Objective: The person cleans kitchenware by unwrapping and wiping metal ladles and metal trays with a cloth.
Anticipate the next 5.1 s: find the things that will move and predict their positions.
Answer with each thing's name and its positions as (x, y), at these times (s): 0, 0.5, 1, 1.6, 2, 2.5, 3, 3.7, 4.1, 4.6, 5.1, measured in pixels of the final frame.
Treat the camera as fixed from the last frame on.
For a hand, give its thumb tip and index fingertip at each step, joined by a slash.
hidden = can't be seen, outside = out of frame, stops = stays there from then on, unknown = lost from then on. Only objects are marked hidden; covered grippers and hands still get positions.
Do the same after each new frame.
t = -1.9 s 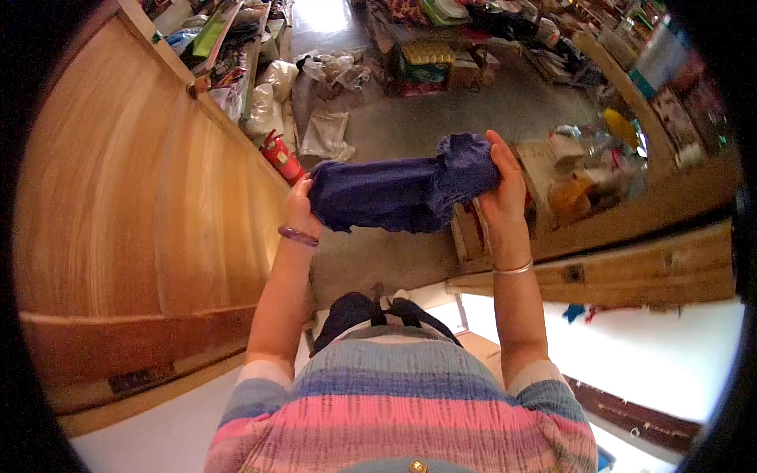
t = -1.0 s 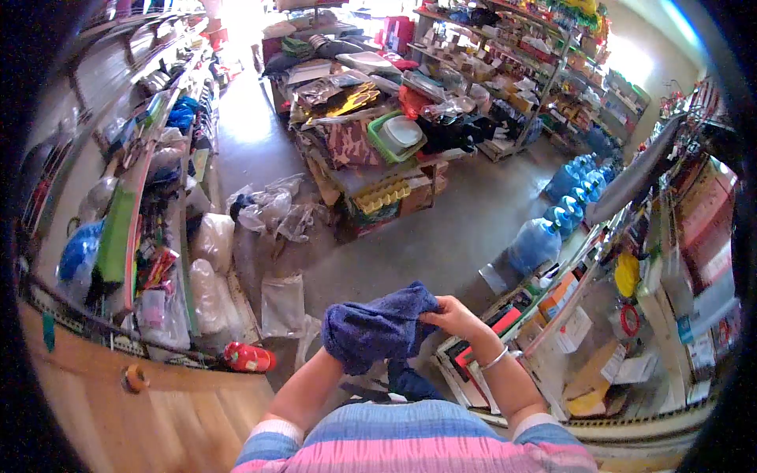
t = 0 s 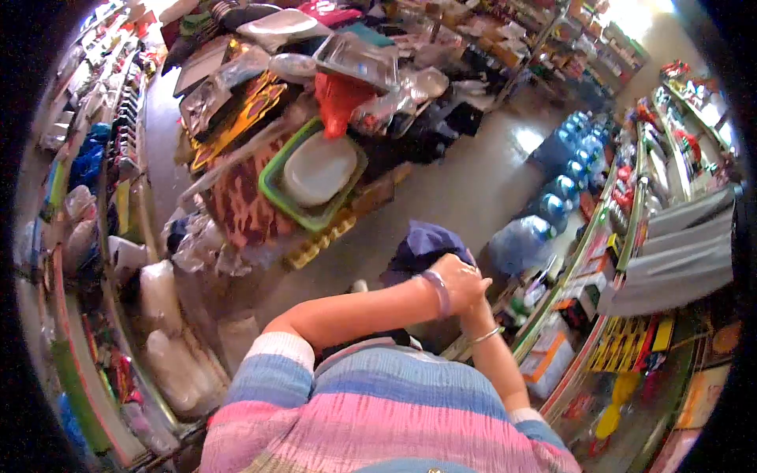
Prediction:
dark blue cloth: (426, 248) (457, 171) (419, 105) (405, 98) (452, 148) (422, 153) (395, 140) (348, 132) (355, 128) (268, 45) (295, 3)
large long-handled steel ladle: (254, 148) (254, 148) (254, 148) (254, 148) (254, 148) (254, 148) (252, 146) (252, 136) (242, 135) (232, 83) (234, 68)
clear plastic wrapping bag: (251, 150) (251, 150) (251, 150) (251, 150) (251, 150) (251, 150) (247, 148) (258, 128) (250, 127) (229, 85) (234, 64)
left hand: (476, 299)/(487, 280) (482, 150)/(499, 126) (406, 88)/(427, 72) (475, 123)/(464, 107) (501, 120)/(502, 115) (419, 149)/(431, 140) (216, 177)/(198, 171) (191, 171)/(182, 181) (175, 187)/(168, 196) (168, 172)/(157, 176) (170, 152)/(160, 153)
right hand: (458, 260)/(444, 259) (490, 180)/(477, 183) (425, 68)/(421, 43) (488, 112)/(456, 105) (496, 150)/(484, 140) (453, 135)/(441, 121) (406, 109)/(393, 108) (361, 106)/(349, 101) (359, 112)/(348, 105) (285, 54)/(263, 30) outside

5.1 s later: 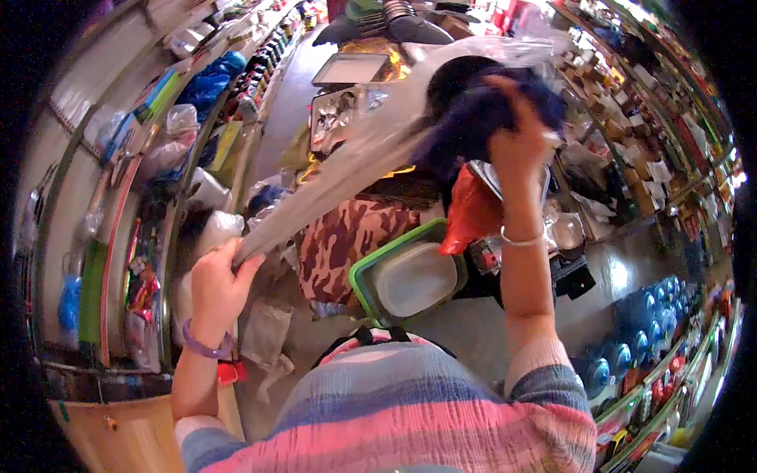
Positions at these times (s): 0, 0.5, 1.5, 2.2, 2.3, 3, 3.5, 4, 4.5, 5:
dark blue cloth: (479, 118) (458, 91) (479, 153) (465, 99) (467, 108) (447, 175) (444, 132) (544, 70) (461, 103) (453, 138)
large long-handled steel ladle: (373, 148) (375, 108) (335, 66) (343, 60) (341, 59) (303, 47) (387, 43) (362, 39) (352, 28) (392, 37)
clear plastic wrapping bag: (373, 148) (369, 107) (370, 46) (387, 59) (388, 58) (352, 38) (425, 49) (397, 70) (381, 14) (423, 59)
left hand: (257, 256)/(246, 244) (289, 246)/(283, 232) (282, 209)/(288, 199) (297, 224)/(300, 222) (298, 222)/(300, 214) (301, 195)/(291, 184) (336, 212)/(324, 205) (318, 229)/(307, 225) (312, 223)/(301, 213) (336, 235)/(327, 223)
right hand: (498, 111)/(503, 87) (451, 102)/(465, 80) (484, 106)/(455, 90) (468, 67)/(461, 52) (485, 69)/(474, 56) (442, 150)/(415, 132) (423, 100)/(424, 78) (582, 65)/(565, 41) (471, 62)/(470, 30) (511, 110)/(459, 82)

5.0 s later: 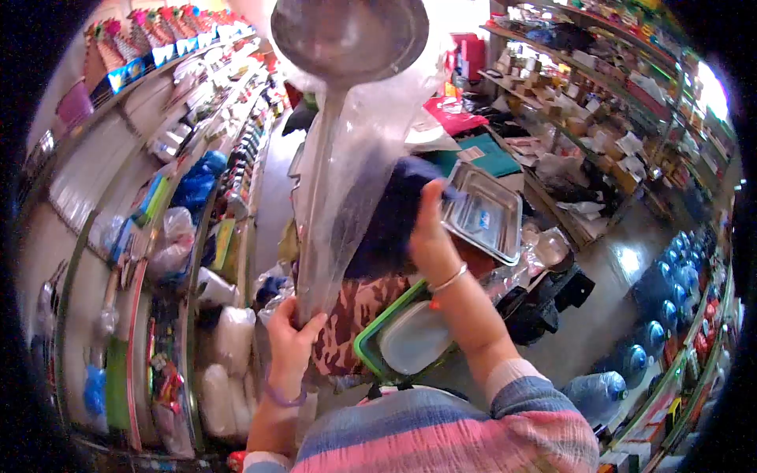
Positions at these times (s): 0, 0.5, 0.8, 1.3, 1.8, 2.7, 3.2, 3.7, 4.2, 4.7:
dark blue cloth: (390, 215) (400, 189) (437, 163) (437, 172) (306, 256) (416, 235) (395, 198) (458, 166) (373, 241) (344, 309)
large long-handled steel ladle: (329, 136) (307, 146) (311, 157) (269, 150) (290, 107) (317, 119) (362, 146) (367, 173) (368, 163) (338, 152)
clear plastic wrapping bag: (358, 148) (337, 159) (349, 166) (302, 154) (319, 111) (351, 117) (380, 123) (381, 169) (361, 150) (340, 170)
left hand: (321, 315)/(312, 306) (313, 317)/(304, 307) (308, 319)/(301, 312) (275, 297)/(276, 294) (301, 287)/(307, 260) (283, 287)/(284, 275) (304, 313)/(299, 303) (303, 327)/(300, 317) (325, 316)/(326, 305) (328, 311)/(326, 296)
right hand: (429, 175)/(385, 164) (391, 155)/(367, 147) (472, 131)/(451, 117) (441, 168)/(437, 147) (335, 285)/(301, 209) (374, 224)/(375, 202) (351, 180)/(362, 169) (435, 131)/(436, 119) (348, 222)/(338, 214) (323, 283)/(312, 275)

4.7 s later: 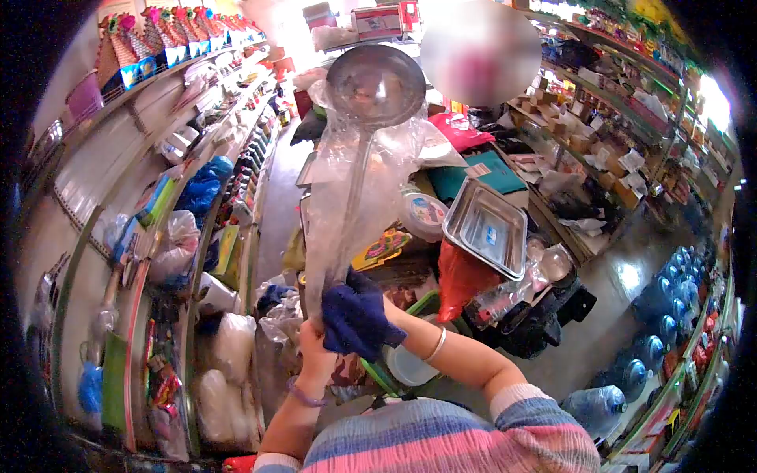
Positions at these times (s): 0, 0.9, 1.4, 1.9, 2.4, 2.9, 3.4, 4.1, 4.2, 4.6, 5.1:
dark blue cloth: (358, 319) (347, 327) (332, 378) (324, 345) (277, 338) (254, 306) (252, 305) (249, 396) (256, 395) (283, 378) (191, 328)
large long-handled steel ladle: (358, 166) (335, 136) (175, 285) (137, 321) (104, 389) (115, 396) (137, 359) (144, 346) (145, 345) (135, 342) (167, 305)
clear plastic wrapping bag: (361, 183) (332, 189) (221, 303) (196, 316) (191, 373) (231, 347) stops
left hand: (342, 321)/(341, 306) (306, 332)/(311, 321) (142, 282)/(148, 275) (94, 311)/(98, 306) (60, 377)/(61, 374) (71, 374)/(77, 375) (73, 342)/(76, 341) (89, 325)/(93, 323) (82, 325)/(86, 323) (72, 331)/(74, 332) (158, 299)/(167, 302)
right hand: (339, 293)/(328, 285) (333, 305)/(327, 291) (322, 380)/(303, 362) (326, 356)/(299, 333) (271, 337)/(257, 329) (244, 285)/(231, 285) (252, 282)/(251, 287) (242, 401)/(236, 395) (248, 401)/(240, 394) (273, 375)/(260, 360) (185, 343)/(175, 328)

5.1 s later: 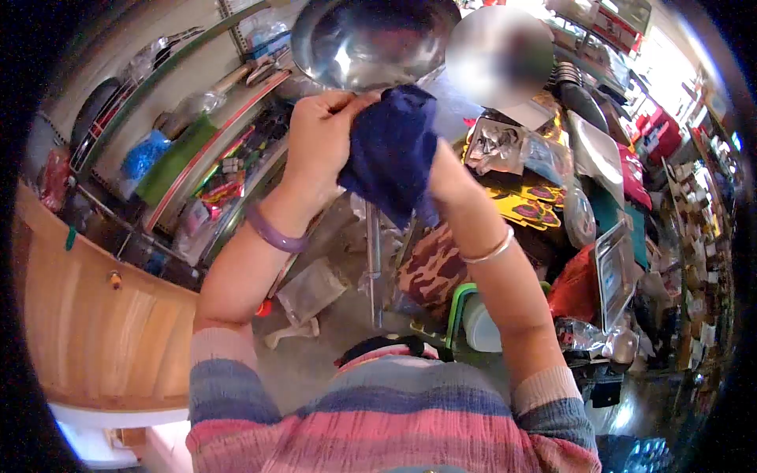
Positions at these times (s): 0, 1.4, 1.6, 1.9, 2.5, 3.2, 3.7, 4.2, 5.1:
dark blue cloth: (393, 151) (498, 198) (525, 131) (511, 158) (524, 207) (523, 187) (482, 165) (451, 170) (420, 254)
large long-handled steel ladle: (373, 106) (405, 139) (455, 180) (455, 188) (435, 140) (437, 161) (461, 201) (480, 147) (379, 127)
left hand: (368, 93)/(373, 105) (386, 173)/(402, 180) (436, 222)/(441, 231) (436, 232)/(438, 238) (406, 188)/(399, 183) (397, 198)/(389, 185) (404, 213)/(414, 201) (398, 237)/(407, 253) (383, 186)/(400, 184)
right hand: (368, 161)/(365, 136) (493, 177)/(490, 179) (518, 119)/(519, 107) (505, 147)/(514, 122) (565, 178)/(555, 162) (526, 125)/(510, 123) (526, 128)/(517, 117) (490, 137)/(482, 133) (406, 254)/(413, 243)

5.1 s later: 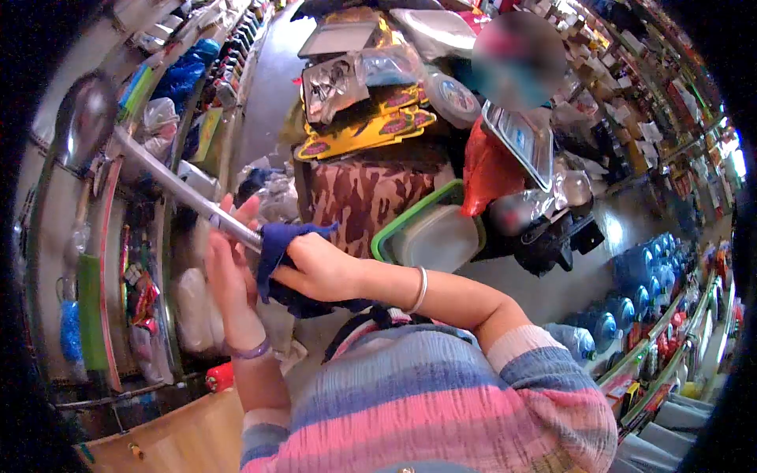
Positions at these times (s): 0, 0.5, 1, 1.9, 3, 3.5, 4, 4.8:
dark blue cloth: (290, 263) (324, 285) (489, 299) (452, 285) (526, 312) (667, 168) (570, 125) (544, 134)
large long-handled steel ladle: (166, 180) (158, 166) (379, 186) (404, 175) hidden hidden hidden hidden
rectangular steel tray with blue label: (520, 142) (520, 142) (520, 142) (520, 142) (536, 133) (591, 121) (527, 174) (522, 170)
left hand: (209, 229)/(230, 208) (213, 207)/(222, 206) (343, 235)/(343, 241) (382, 180)/(369, 175) (512, 113)/(505, 105) (533, 116)/(556, 90) (429, 166)/(472, 122) (408, 195)/(445, 153)
right hand: (276, 274)/(276, 257) (332, 299)/(333, 288) (487, 298)/(481, 286) (455, 265)/(449, 261) (530, 313)/(530, 301) (638, 191)/(656, 160) (587, 93)/(589, 64) (564, 108)/(583, 92)

